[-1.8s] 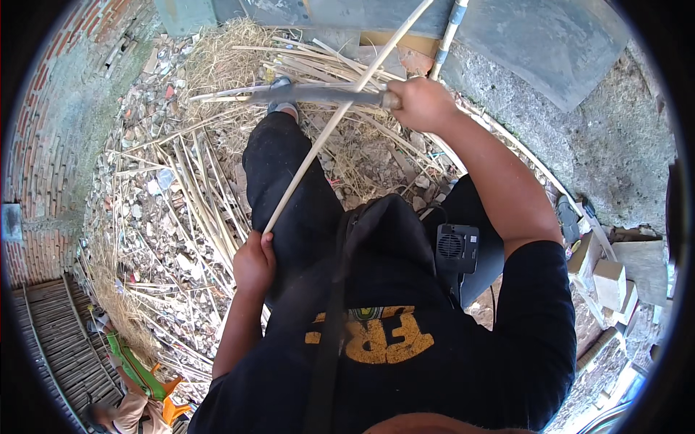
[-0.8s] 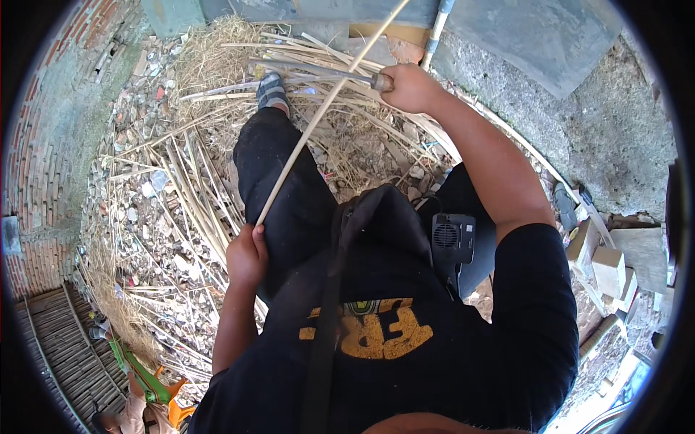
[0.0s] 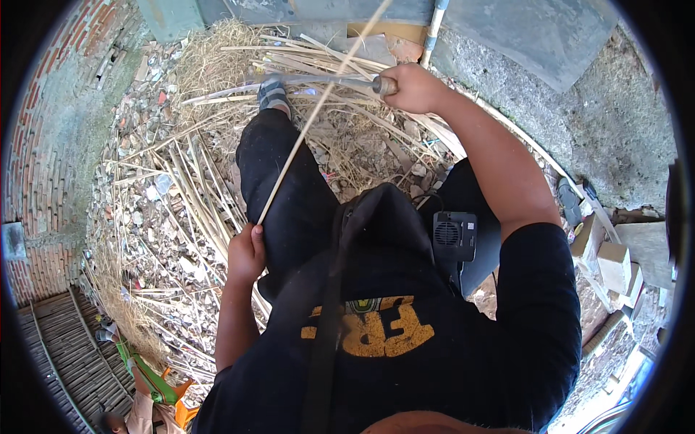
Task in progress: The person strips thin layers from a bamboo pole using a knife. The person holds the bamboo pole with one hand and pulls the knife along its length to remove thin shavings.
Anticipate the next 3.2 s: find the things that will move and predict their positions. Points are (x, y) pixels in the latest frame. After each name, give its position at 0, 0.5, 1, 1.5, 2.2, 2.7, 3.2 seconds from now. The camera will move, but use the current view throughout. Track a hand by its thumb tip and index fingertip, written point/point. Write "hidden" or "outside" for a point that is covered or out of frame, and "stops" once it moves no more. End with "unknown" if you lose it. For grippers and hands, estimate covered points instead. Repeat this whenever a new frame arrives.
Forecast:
long thin bamboo strip: (312, 117) (319, 114) (319, 121) (320, 123) (320, 127) (323, 137) (329, 144)
long knife with wooden handle: (320, 79) (340, 53) (321, 82) (322, 81) (322, 84) (329, 77) (338, 58)
left hand: (258, 226)/(256, 239) (259, 228)/(257, 240) (264, 228)/(259, 237) (266, 227)/(260, 234) (266, 230)/(261, 238) (262, 246)/(259, 253) (261, 249)/(258, 249)
right hand: (387, 97)/(385, 88) (399, 83)/(395, 73) (388, 101)/(389, 88) (388, 101)/(388, 90) (390, 103)/(394, 91) (378, 108)/(383, 100) (378, 102)/(381, 94)

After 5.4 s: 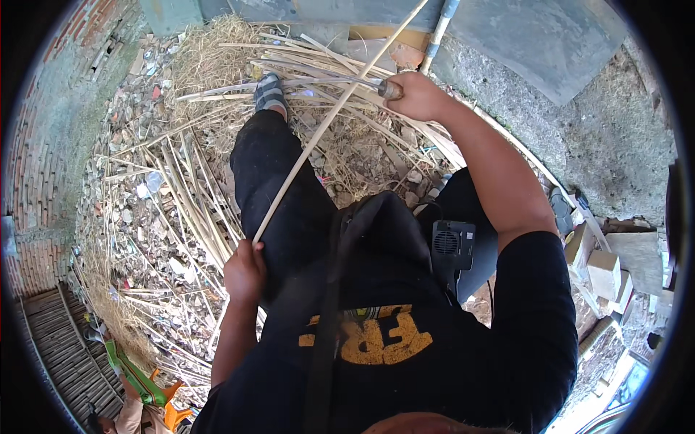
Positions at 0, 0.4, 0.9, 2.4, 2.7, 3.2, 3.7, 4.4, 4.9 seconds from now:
long knife with wooden handle: (329, 80) (315, 98) (311, 106) (316, 129) (310, 113) (309, 84) (302, 123) (302, 112) (336, 66)
left hand: (257, 245)/(250, 253) (258, 243)/(250, 252) (255, 245)/(247, 253) (248, 243)/(245, 251) (252, 255)/(256, 268) (259, 251)/(259, 263) (255, 248)/(257, 266) (255, 249)/(258, 265) (260, 245)/(257, 259)
right hand: (386, 106)/(384, 96) (388, 113)/(385, 106) (381, 116)/(379, 104) (391, 117)/(385, 107) (390, 113)/(384, 102) (384, 107)/(378, 95) (381, 123)/(377, 112) (381, 116)/(379, 105) (394, 99)/(393, 90)

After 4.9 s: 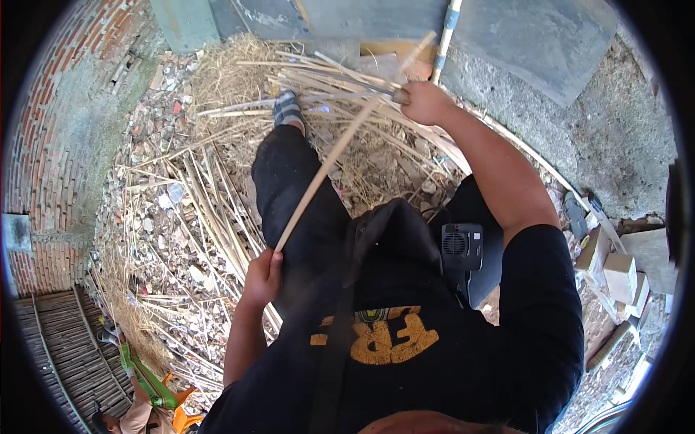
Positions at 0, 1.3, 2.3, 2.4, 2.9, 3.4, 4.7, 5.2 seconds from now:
long thin bamboo strip: (339, 149) (335, 136) (328, 139) (331, 137) (330, 129) (329, 136) (349, 143) (349, 137)
long knife with wooden handle: (347, 82) (346, 80) (333, 92) (328, 101) (323, 100) (314, 127) (332, 117) (339, 92)
right hand: (404, 111)/(403, 103) (403, 107)/(404, 98) (396, 113)/(399, 101) (394, 117)/(396, 105) (392, 119)/(390, 114) (388, 128)/(383, 122) (406, 121)/(405, 113) (412, 107)/(408, 97)

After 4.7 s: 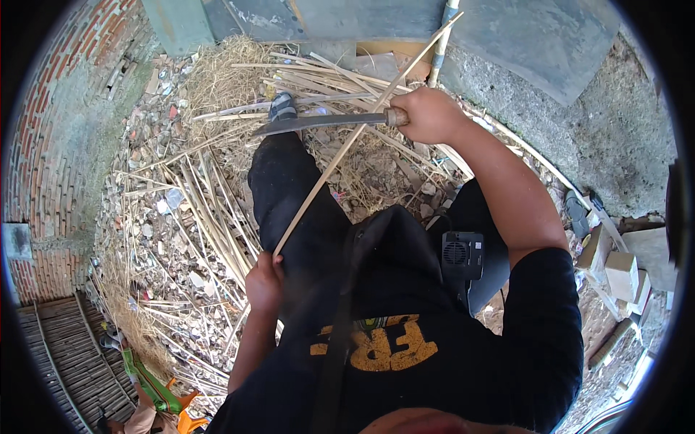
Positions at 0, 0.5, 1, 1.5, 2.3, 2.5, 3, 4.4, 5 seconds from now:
long thin bamboo strip: (346, 146) (346, 140) (342, 143) (344, 141) (342, 137) (338, 139) (340, 137) (326, 130) (330, 134)
long knife with wooden handle: (329, 120) (336, 94) (323, 126) (320, 135) (318, 125) (339, 104) (338, 89) (331, 105) (314, 125)
right hand: (406, 123)/(404, 115) (411, 109)/(407, 99) (402, 121)/(400, 114) (396, 131)/(390, 122) (400, 128)/(395, 118) (398, 127)/(397, 116) (405, 111)/(402, 101) (379, 136)/(389, 120) (386, 130)/(383, 117)

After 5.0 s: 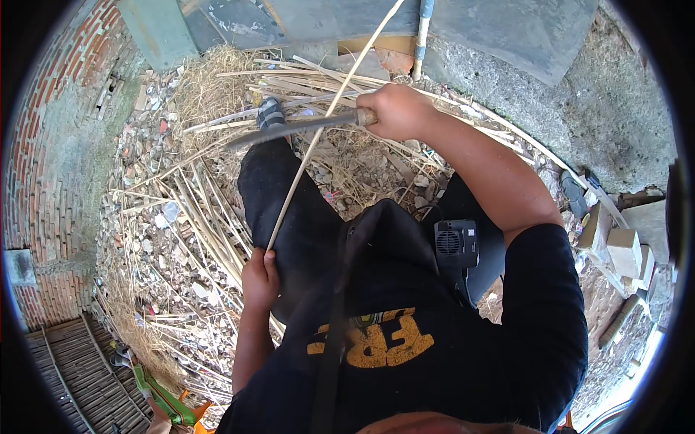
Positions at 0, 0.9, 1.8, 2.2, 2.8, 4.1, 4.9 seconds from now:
long thin bamboo strip: (318, 133) (321, 138) (316, 138) (316, 139) (330, 142) (327, 138) (316, 137)
long knife with wooden handle: (301, 126) (305, 107) (298, 113) (302, 109) (303, 146) (305, 134) (305, 100)
right hand: (373, 125)/(368, 112) (373, 117)/(370, 108) (376, 116)/(365, 101) (375, 109)/(371, 101) (376, 128)/(368, 121) (380, 117)/(376, 112) (376, 110)/(370, 101)

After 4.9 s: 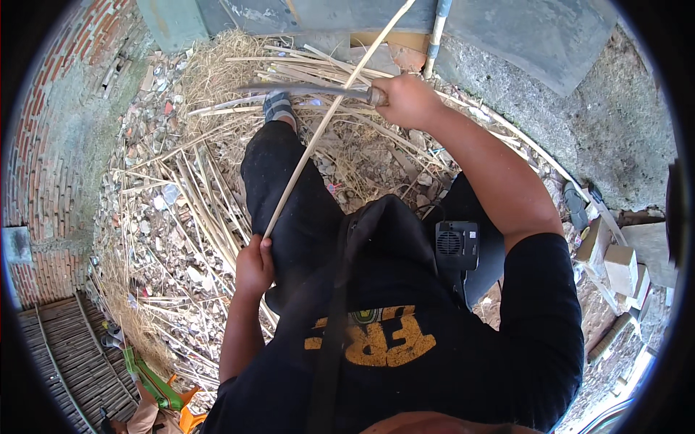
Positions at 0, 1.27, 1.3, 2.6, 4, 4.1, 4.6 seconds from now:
long thin bamboo strip: (321, 128) (339, 132) (338, 134) (334, 123) (338, 127) stops
long knife with wooden handle: (313, 90) (337, 81) (330, 90) (352, 55) (317, 110) (321, 109) (330, 101)
right hand: (383, 106)/(378, 96) (404, 100)/(402, 91) (405, 103)/(402, 94) (402, 86)/(398, 78) (394, 108)/(386, 101) (395, 106)/(388, 98) (400, 102)/(395, 95)

